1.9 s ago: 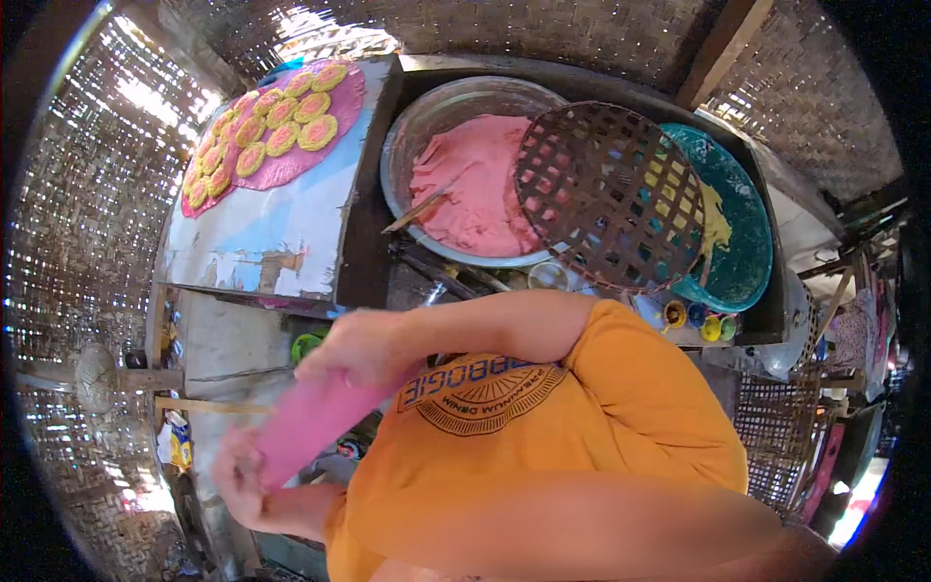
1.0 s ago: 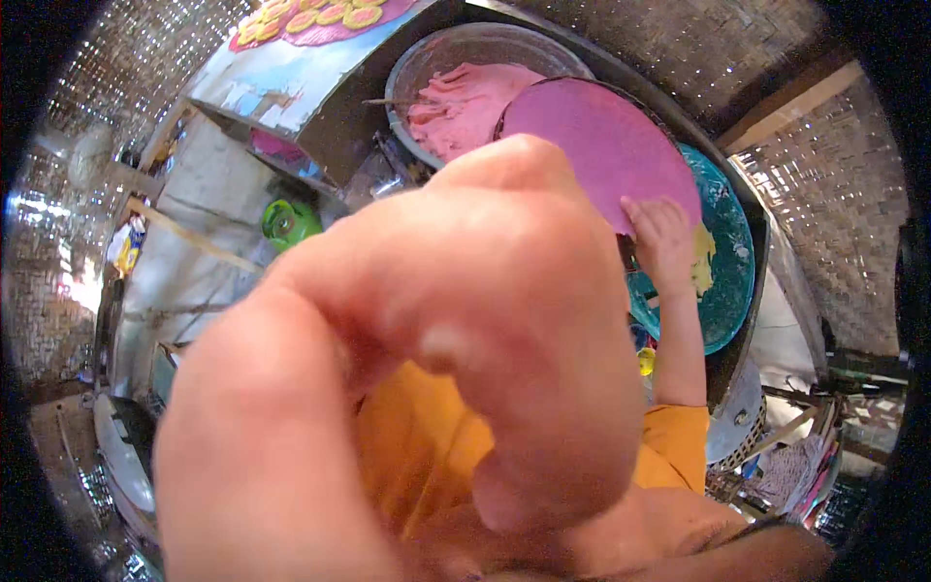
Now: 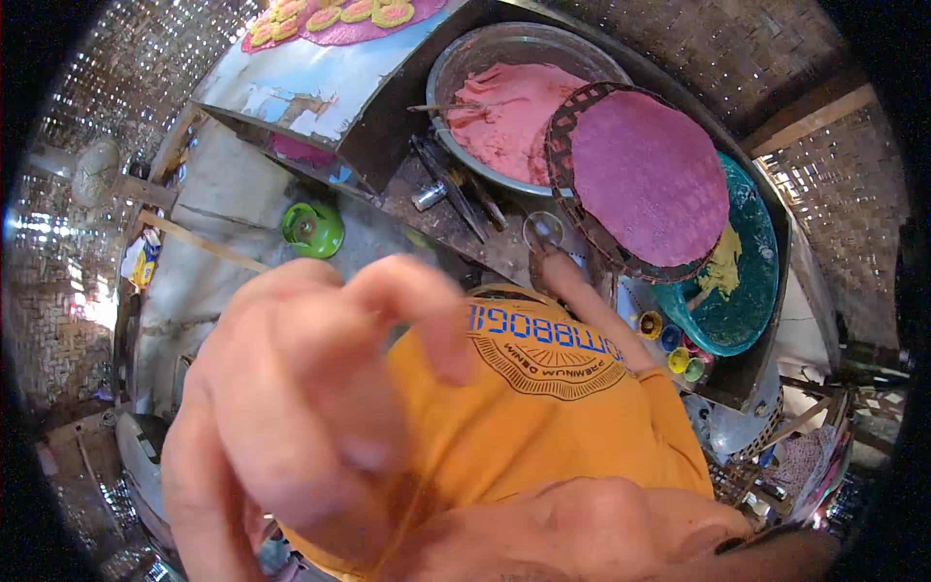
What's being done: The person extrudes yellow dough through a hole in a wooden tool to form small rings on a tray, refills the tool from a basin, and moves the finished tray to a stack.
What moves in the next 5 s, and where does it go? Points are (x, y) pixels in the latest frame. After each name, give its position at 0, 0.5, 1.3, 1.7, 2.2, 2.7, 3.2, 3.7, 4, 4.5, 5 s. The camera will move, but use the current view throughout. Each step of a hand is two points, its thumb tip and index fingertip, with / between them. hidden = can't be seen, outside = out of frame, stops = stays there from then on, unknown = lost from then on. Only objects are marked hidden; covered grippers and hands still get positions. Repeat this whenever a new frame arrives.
white ring mold: (544, 231) (554, 248) (615, 200) (613, 198) (613, 198) (613, 198) (613, 198) (613, 198) (613, 198) (613, 198) (607, 204)
wooden press half with metal cup: (448, 191) (445, 191) (403, 194) (417, 182) (630, 169) (641, 196) (629, 176) (638, 199) (625, 177) (612, 143) (453, 140)
wooden press half with white plunger: (480, 194) (480, 194) (389, 179) (407, 158) (661, 167) (661, 188) (641, 168) (649, 196) (632, 172) (614, 133) (433, 125)
left hand: (255, 579)/outside (416, 190)/(411, 176) (430, 200)/(418, 180) (446, 149)/(429, 123) (586, 19)/(636, 43) (585, 66)/(625, 75) (566, 45)/(602, 55) (583, 76)/(601, 96) (559, 44)/(591, 59) (614, 134)/(615, 114) (466, 105)/(469, 99)
right hand: (543, 265)/(540, 249) (577, 281)/(576, 264) (626, 233)/(619, 224) (626, 226)/(618, 196) (692, 213)/(644, 217) (700, 211)/(670, 235) (676, 188)/(663, 225) (685, 220)/(675, 256) (664, 204)/(657, 238) (665, 173)/(640, 179) (635, 201)/(641, 209)

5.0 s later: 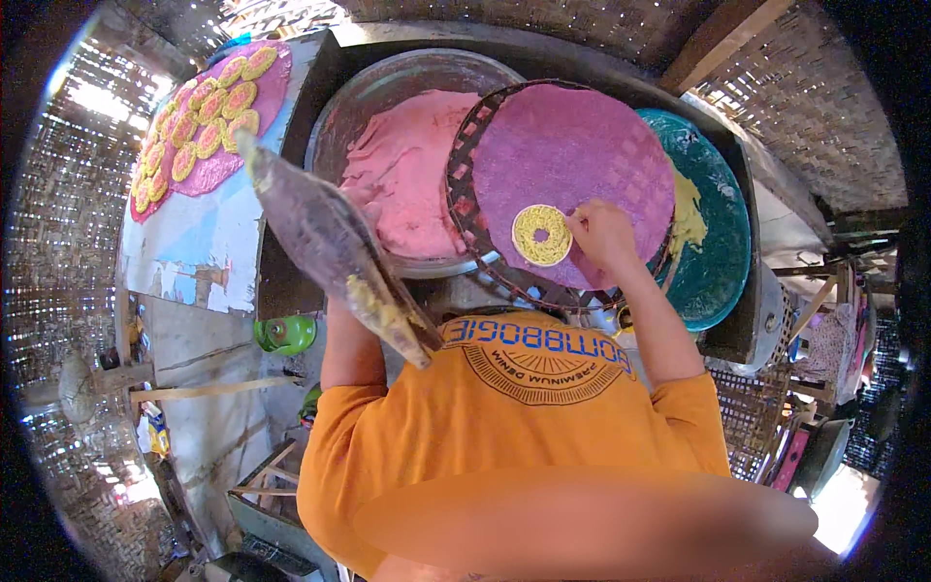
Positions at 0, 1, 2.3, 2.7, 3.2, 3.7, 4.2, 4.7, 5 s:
white ring mold: (541, 234) (535, 198) (524, 182) stops
wooden press half with metal cup: (356, 259) (339, 258) (486, 199) (534, 219) (241, 300) (183, 387) (181, 398) (210, 397) (201, 390)
wooden press half with white plunger: (332, 247) (306, 251) (738, 267) (755, 231) (326, 186) (176, 257) (175, 258) (217, 272) (219, 267)
wooden spatula: (671, 272) (671, 272) (671, 272) (662, 277) (652, 283) (733, 254) (728, 242) (721, 258) (718, 257)
left hand: (354, 207)/(355, 196) (328, 212)/(326, 205) (492, 207)/(490, 155) (575, 160)/(606, 112) (216, 311)/(224, 261) (157, 371)/(152, 339) (150, 388)/(144, 343) (172, 393)/(174, 351) (171, 388)/(169, 342)
right hand: (570, 221)/(579, 222) (568, 187)/(575, 191) (739, 216)/(763, 131) (817, 259)/(828, 248) (663, 259)/(675, 266) (733, 262)/(733, 260) (716, 241)/(717, 238) (721, 264)/(721, 260) (716, 259)/(715, 256)

